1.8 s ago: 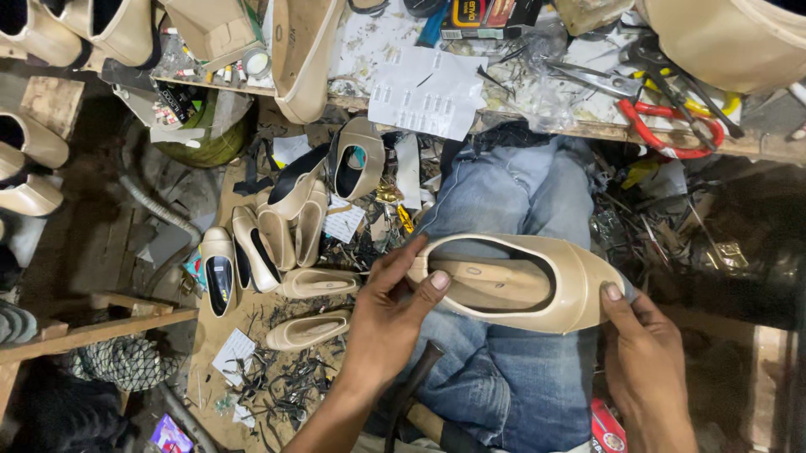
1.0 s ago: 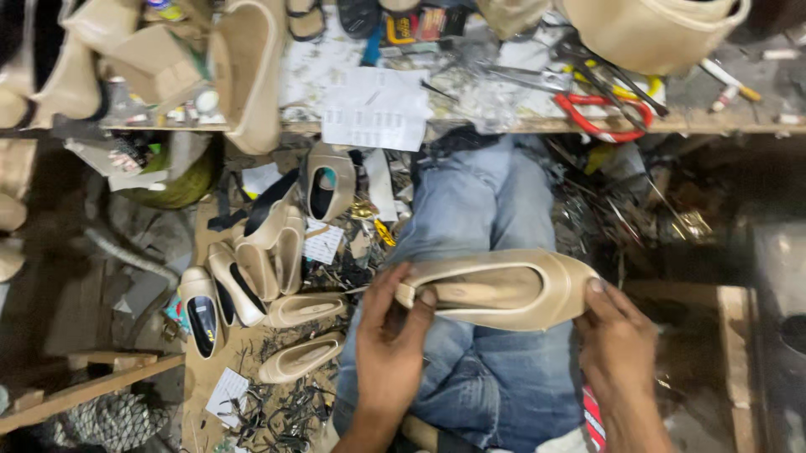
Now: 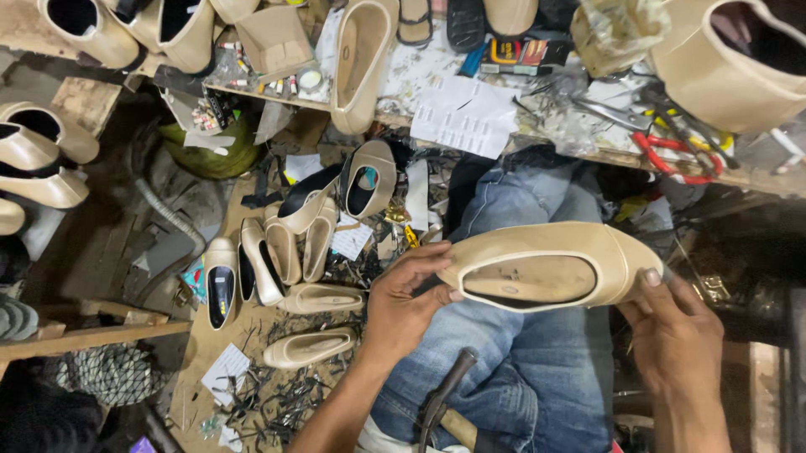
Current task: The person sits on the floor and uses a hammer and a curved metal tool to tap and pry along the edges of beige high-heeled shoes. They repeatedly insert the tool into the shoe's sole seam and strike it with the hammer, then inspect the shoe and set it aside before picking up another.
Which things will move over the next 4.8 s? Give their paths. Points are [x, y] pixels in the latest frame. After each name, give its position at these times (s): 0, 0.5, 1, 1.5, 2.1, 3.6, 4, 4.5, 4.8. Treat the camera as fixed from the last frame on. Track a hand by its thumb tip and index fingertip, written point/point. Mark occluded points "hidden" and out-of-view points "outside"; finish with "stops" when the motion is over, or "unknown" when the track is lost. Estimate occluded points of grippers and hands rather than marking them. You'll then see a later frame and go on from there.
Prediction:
beige shoe on a wooden last: [552, 266] [555, 258] [550, 256] [637, 252] [582, 249] [520, 235] [530, 244] [579, 324] [589, 357]
dark metal lasting pincers: [680, 123] [680, 123] [680, 123] [680, 123] [680, 123] [667, 113] [739, 109] [718, 449] outside
left hand: [458, 295]/[450, 266] [483, 279]/[476, 233] [482, 246]/[475, 217] [517, 249]/[512, 202] [604, 280]/[577, 218] [525, 242]/[517, 175] [541, 251]/[531, 191] [617, 389]/[657, 343] [619, 444]/[680, 421]
right hand: [651, 274]/[643, 263] [664, 269]/[652, 259] [645, 271]/[633, 266] [771, 291]/[764, 279] [658, 336]/[796, 262] [666, 140]/[684, 113] [730, 127]/[725, 124] outside/[677, 431] outside

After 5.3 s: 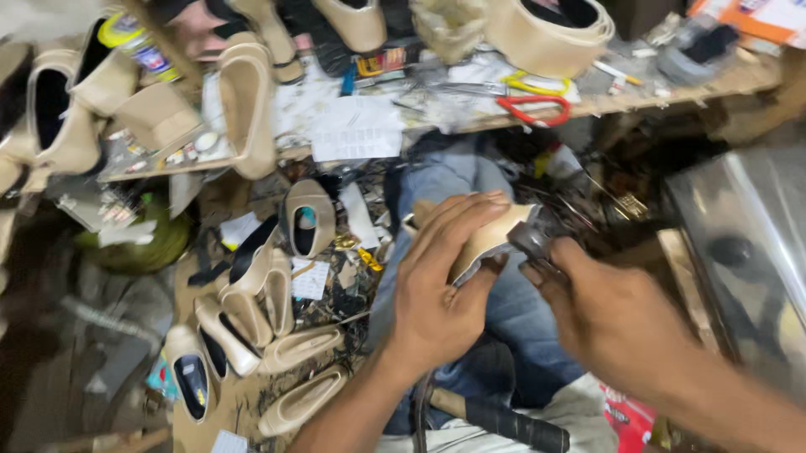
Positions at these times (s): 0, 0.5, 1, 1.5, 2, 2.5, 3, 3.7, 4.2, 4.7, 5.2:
beige shoe on a wooden last: [476, 239] [436, 237] [424, 214] [447, 212] [468, 215] [434, 225] [422, 214] [432, 178] [430, 189] [412, 207] [403, 272]
dark metal lasting pincers: [542, 249] [455, 245] [550, 158] [568, 396] [521, 221] [460, 228] [505, 249] [510, 399] stops
cobbler's hammer with black-wrapped handle: [479, 413] [479, 413] [479, 413] [479, 413] [479, 413] [479, 413] [479, 413] [454, 412] [635, 277] [500, 240] [428, 414]
left hand: [492, 262]/[497, 208] [440, 234]/[433, 190] [416, 198]/[399, 155] [440, 202]/[430, 153] [476, 221]/[476, 171] [432, 210]/[428, 155] [390, 177]/[371, 155] [422, 115]/[410, 91] [437, 178]/[412, 117] [413, 186]/[381, 137] [317, 262]/[305, 215]
right hand: [532, 281]/[549, 264] [468, 258]/[478, 229] [569, 199]/[551, 162] [545, 310]/[530, 275] [535, 244]/[548, 238] [470, 230]/[481, 213] [485, 237]/[489, 220] [458, 436]/[440, 378] [544, 269]/[553, 231] [473, 250]/[474, 229] [516, 259]/[474, 261]

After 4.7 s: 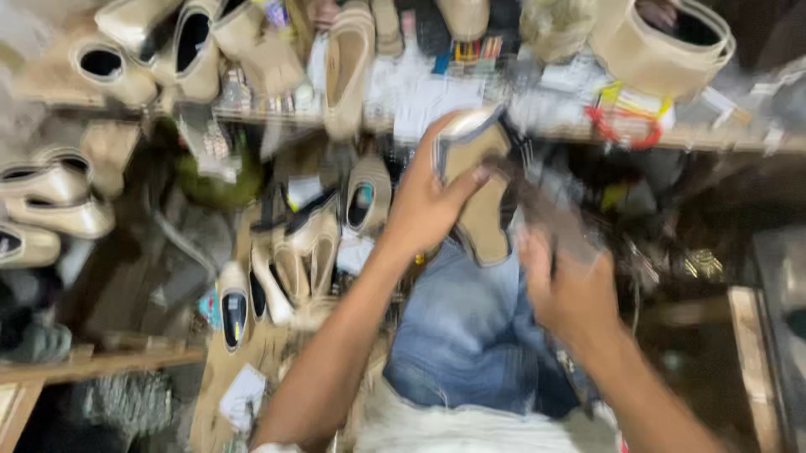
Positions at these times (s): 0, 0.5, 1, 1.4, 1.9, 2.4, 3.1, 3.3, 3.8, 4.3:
beige shoe on a wooden last: [479, 186] [454, 248] [513, 222] [550, 112] [529, 119] [538, 128] [506, 123] [495, 195] [453, 311] [460, 346]
cobbler's hammer with black-wrapped handle: [560, 233] [474, 381] stops
left hand: [485, 166]/[466, 113] [378, 215]/[377, 174] [425, 239]/[411, 193] [467, 142]/[439, 104] [450, 148]/[426, 115] [460, 151]/[435, 120] [391, 125]/[347, 78] [386, 175]/[378, 139] [410, 264]/[438, 247] [403, 306]/[428, 309]
right hand: [529, 242]/[535, 223] [570, 264]/[524, 259] [634, 204]/[604, 185] [675, 51]/[646, 63] [640, 59]/[602, 92] [671, 101]/[639, 106] [625, 137]/[650, 89] [579, 245]/[602, 188] [546, 300]/[546, 257] [535, 303]/[501, 294]

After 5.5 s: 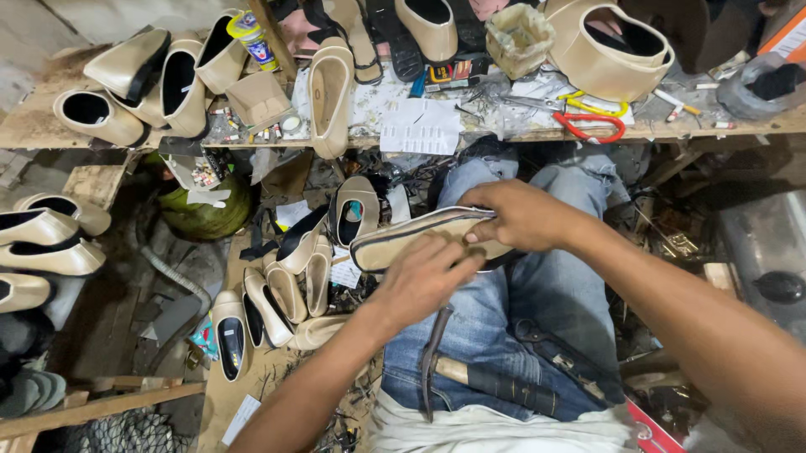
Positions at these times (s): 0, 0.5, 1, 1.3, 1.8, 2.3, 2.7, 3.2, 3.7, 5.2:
beige shoe on a wooden last: [428, 239] [434, 248] [455, 240] [456, 236] [460, 243] [432, 247] [446, 249] [439, 233] [429, 287] [461, 211]
dark metal lasting pincers: [554, 355] [552, 348] [561, 295] [511, 233] [487, 217] [458, 222] [477, 220] [498, 239] [450, 302] [454, 247]
left hand: [469, 278]/[479, 260] [444, 236]/[444, 210] [463, 224]/[451, 203] [483, 236]/[464, 203] [465, 230]/[454, 204] [442, 224]/[443, 194] [443, 214]/[434, 207] [439, 218]/[430, 185] [377, 335]/[367, 289] [437, 221]/[432, 201]
right hand: [469, 241]/[459, 213] [525, 302]/[534, 270] [546, 313]/[539, 303] [506, 248]/[521, 261] [484, 234]/[496, 223] [475, 240]/[472, 227] [495, 246]/[502, 240] [478, 252]/[485, 247] [454, 309]/[460, 300] [463, 259]/[472, 246]

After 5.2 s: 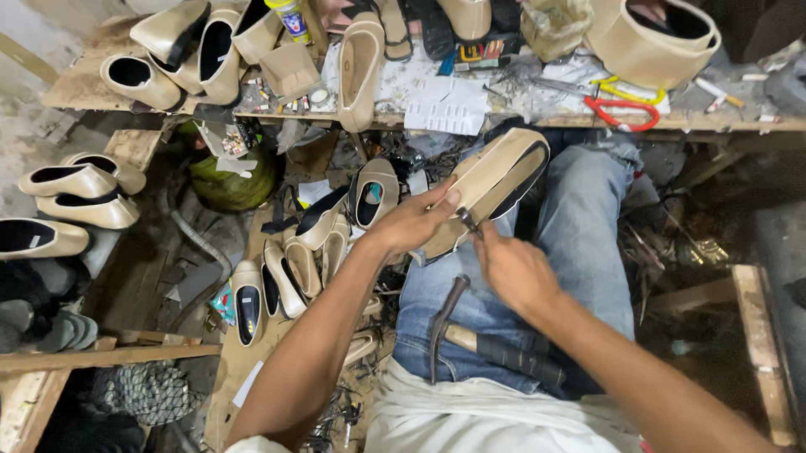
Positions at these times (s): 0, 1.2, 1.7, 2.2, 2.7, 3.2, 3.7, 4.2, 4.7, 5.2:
beige shoe on a wooden last: [481, 191] [506, 225] [504, 221] [492, 209] [484, 180] [473, 188] [449, 179] [476, 182] [563, 195] outside
dark metal lasting pincers: [471, 224] [505, 323] stops
left hand: [456, 199]/[452, 180] [448, 278]/[460, 223] [452, 253]/[462, 208] [457, 241]/[461, 201] [499, 238]/[452, 142] [495, 222]/[462, 143] [353, 137]/[359, 125] [447, 183]/[465, 167] [532, 183]/[553, 181] [593, 234]/[615, 245]
right hand: [480, 240]/[489, 228] [590, 198]/[571, 180] [546, 258]/[546, 177] [525, 226]/[527, 187] [483, 203]/[500, 135] [480, 199]/[475, 155] [560, 184]/[558, 153] [492, 223]/[512, 200] [577, 272]/[612, 231] outside

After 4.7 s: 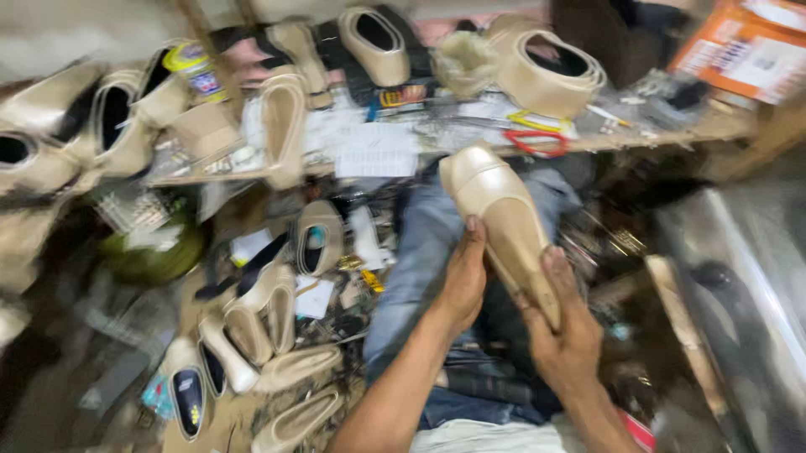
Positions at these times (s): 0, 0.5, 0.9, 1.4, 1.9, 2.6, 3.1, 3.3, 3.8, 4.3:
beige shoe on a wooden last: [501, 226] outside outside outside outside [498, 214] [511, 210] [525, 225] [542, 233] [520, 230]
dark metal lasting pincers: [470, 355] [470, 355] [470, 355] [470, 355] [470, 355] [457, 360] [513, 320] [592, 203] [578, 150] [569, 199]
left hand: [470, 219]/[489, 211] [534, 258]/[555, 263] [522, 257]/[541, 260] [520, 258]/[536, 262] [520, 255]/[530, 252] [505, 191]/[484, 159] [498, 163]/[489, 143] [522, 173]/[522, 148] [550, 188]/[553, 159] [517, 192]/[527, 190]
right hand: [528, 299]/[551, 256] outside outside outside outside [468, 376]/[461, 347] [510, 317]/[506, 311] [566, 225]/[586, 205] [578, 175]/[593, 160] [581, 224]/[602, 205]

